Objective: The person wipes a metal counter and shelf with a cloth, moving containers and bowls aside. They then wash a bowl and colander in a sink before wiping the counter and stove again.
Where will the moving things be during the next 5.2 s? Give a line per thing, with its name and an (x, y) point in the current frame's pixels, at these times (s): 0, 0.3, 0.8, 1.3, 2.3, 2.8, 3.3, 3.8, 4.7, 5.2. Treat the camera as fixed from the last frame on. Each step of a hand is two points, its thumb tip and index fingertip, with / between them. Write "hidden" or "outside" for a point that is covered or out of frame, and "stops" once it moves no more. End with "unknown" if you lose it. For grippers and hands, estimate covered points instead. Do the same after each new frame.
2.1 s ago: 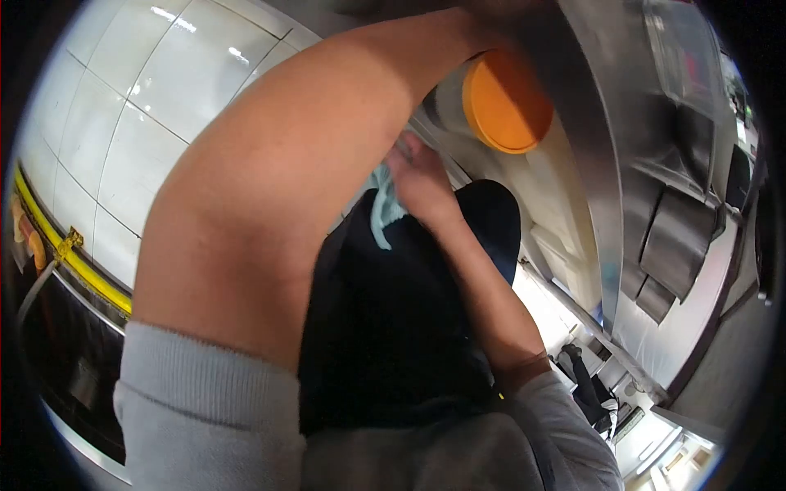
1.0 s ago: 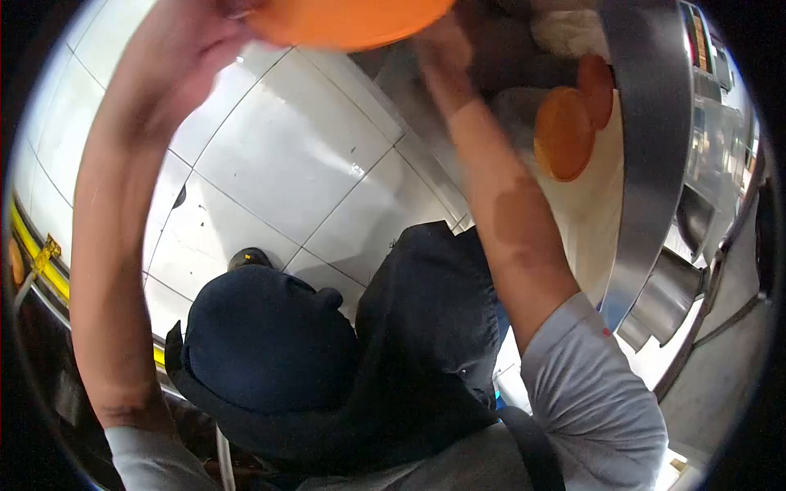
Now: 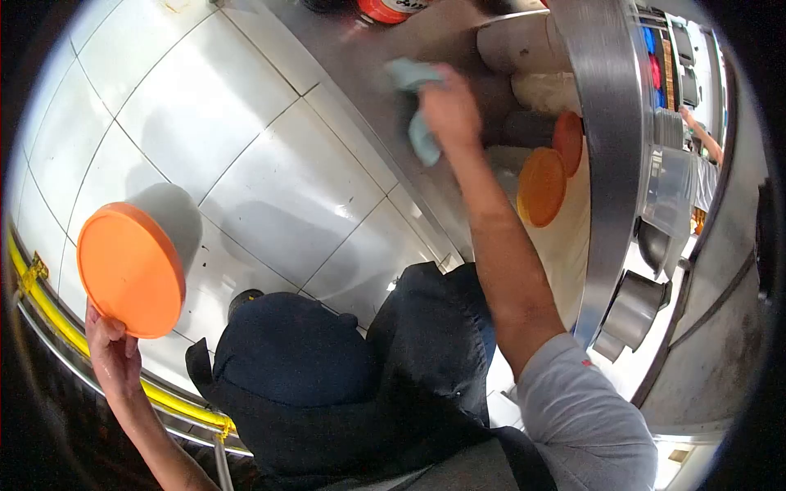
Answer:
light green cloth: (415, 98) (400, 67) (352, 180) (408, 135) (331, 26) outside outside (339, 16) outside hidden
plastic container with orange lid: (141, 258) (143, 270) (452, 102) (499, 105) stops
dark sauce bottle: hidden hidden outside outside (493, 47) (477, 24) stops
clear bottle with red label: (391, 9) (391, 9) (391, 9) (391, 9) (475, 16) (481, 7) stops
left hand: (115, 322)/(108, 281) (116, 327)/(107, 282) (377, 73)/(387, 65) (430, 85)/(435, 70) (448, 52)/(446, 21) outside outside unknown
right hand: (432, 84)/(436, 75) (395, 92)/(399, 82) (392, 198)/(394, 160) (382, 120)/(407, 94) (311, 59)/(334, 28) outside outside (319, 38)/(326, 10) (284, 2)/outside unknown

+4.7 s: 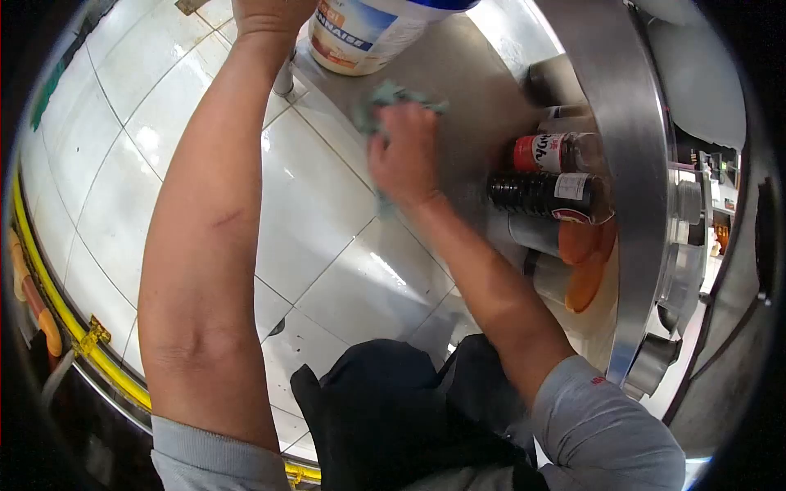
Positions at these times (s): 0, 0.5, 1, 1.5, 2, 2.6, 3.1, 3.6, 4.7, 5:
light green cloth: (391, 113) hidden hidden hidden (422, 153) (416, 148) (436, 81) (449, 36) (516, 290) (535, 348)
white mayonnaise tub with blue lid: (375, 31) (375, 31) (375, 31) (375, 31) (375, 31) (394, 34) (481, 78) (534, 91) hidden hidden

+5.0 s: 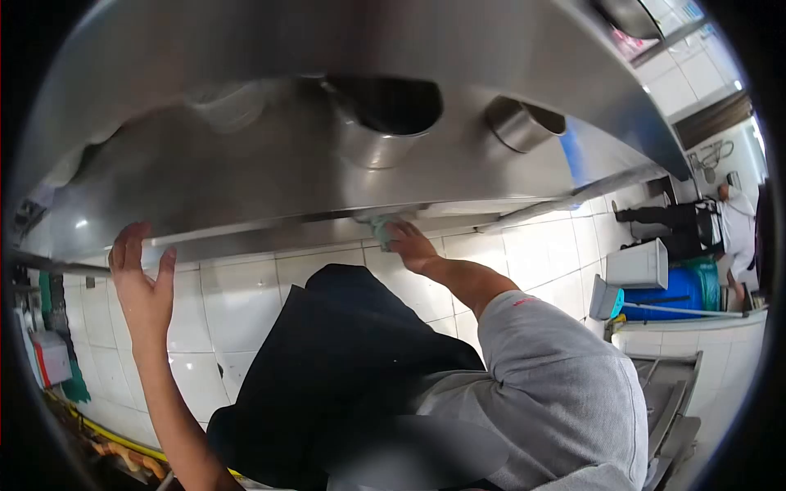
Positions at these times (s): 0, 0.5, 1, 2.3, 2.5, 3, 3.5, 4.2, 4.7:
light green cloth: (384, 230) (467, 228) (492, 264) hidden hidden (694, 134) (666, 87) stops
wooden chopsticks: hidden hidden hidden hidden (628, 1) (628, 1) (628, 1) (694, 64) (736, 130)
left hand: (162, 251)/(147, 229) (179, 244)/(169, 219) (183, 261)/(157, 248) outside outside outside unknown
right hand: (397, 251)/(389, 242) (472, 246)/(473, 233) (490, 269)/(488, 256) unknown

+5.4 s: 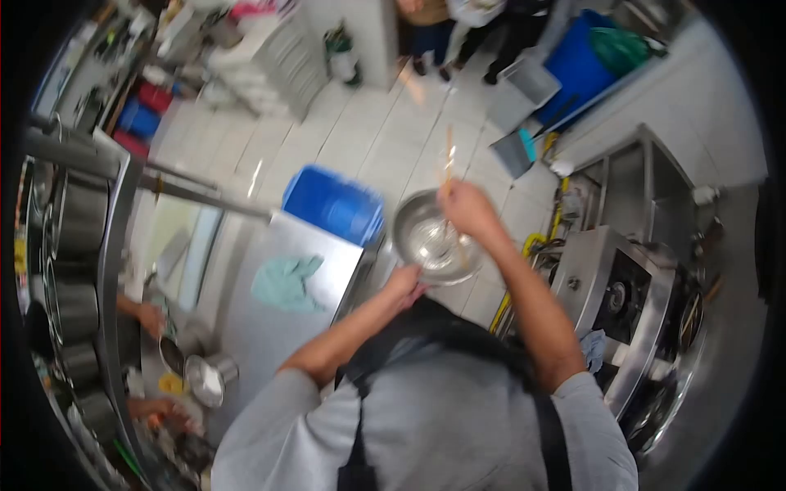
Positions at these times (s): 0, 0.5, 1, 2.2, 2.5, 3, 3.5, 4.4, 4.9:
steel mixing bowl: (436, 237) (435, 216) (478, 188) (596, 111) (649, 145) (668, 172) (648, 193) (659, 199) (673, 217)
wooden chopsticks: (448, 160) (329, 169) hidden hidden hidden hidden hidden hidden hidden
left hand: (420, 267)/(424, 269) (415, 239)/(417, 243) (445, 205)/(447, 211) (575, 104)/(575, 107) (632, 131)/(632, 134) (660, 153)/(659, 156) (644, 180)/(640, 181) (652, 184)/(647, 187) (668, 200)/(663, 207)
right hand: (442, 193)/(446, 199) (390, 146)/(399, 127) (529, 325)/(531, 330) (520, 305)/(512, 303) (517, 268)/(503, 266) (532, 261)/(524, 258) (639, 287)/(630, 290) (693, 232)/(688, 234) (705, 266)/(708, 269)

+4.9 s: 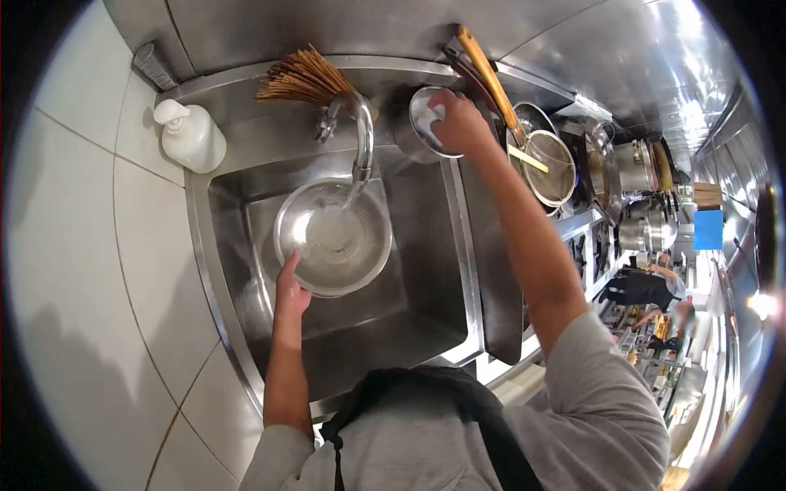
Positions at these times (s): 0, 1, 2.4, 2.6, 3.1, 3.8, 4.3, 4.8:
steel mixing bowl: (333, 237) (369, 264) (344, 248) (353, 269) (344, 274) (359, 286) (354, 286) (361, 289)
grey scouring pad: (432, 119) (370, 217) (317, 271) (357, 236) (322, 274) (359, 245) (401, 264) (400, 262)
left hand: (295, 253)/(305, 247) (329, 272)/(344, 271) (307, 252)/(319, 254) (311, 268)/(322, 269) (297, 255)/(312, 260) (323, 256)/(331, 267) (309, 283)/(321, 275) (317, 274)/(335, 273)
right hand: (439, 122)/(436, 100) (358, 245)/(361, 225) (331, 286)/(325, 271) (365, 268)/(357, 249) (338, 307)/(337, 276) (371, 256)/(367, 243) (404, 275)/(407, 264) (401, 279)/(406, 261)

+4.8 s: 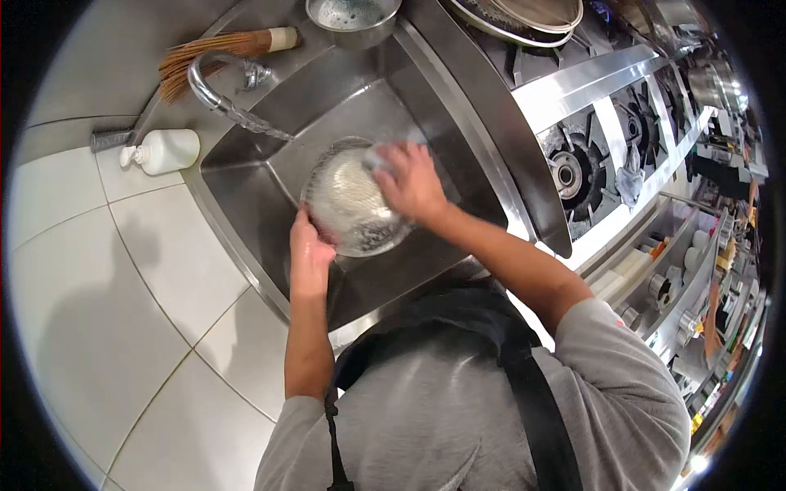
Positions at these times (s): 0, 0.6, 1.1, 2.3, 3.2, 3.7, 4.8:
steel mixing bowl: (359, 199) (418, 196) (432, 205) (426, 192) stops
steel mixing bowl: (348, 180) (348, 180) (354, 166) (345, 172) (362, 172) (366, 174) (337, 178)
grey scouring pad: (381, 157) hidden hidden (351, 5) (318, 198) (397, 146) hidden
left hand: (307, 199)/(327, 191) (366, 202)/(381, 200) (355, 191)/(358, 189) (328, 206)/(330, 204) (339, 216)/(341, 211) (339, 208)/(342, 206) (288, 219)/(315, 204)
right hand: (379, 175)/(379, 154) (419, 157)/(409, 168) (428, 243)/(426, 226) (353, 23)/(355, 11) (332, 207)/(320, 193) (372, 182)/(360, 164) (295, 168)/(305, 163)

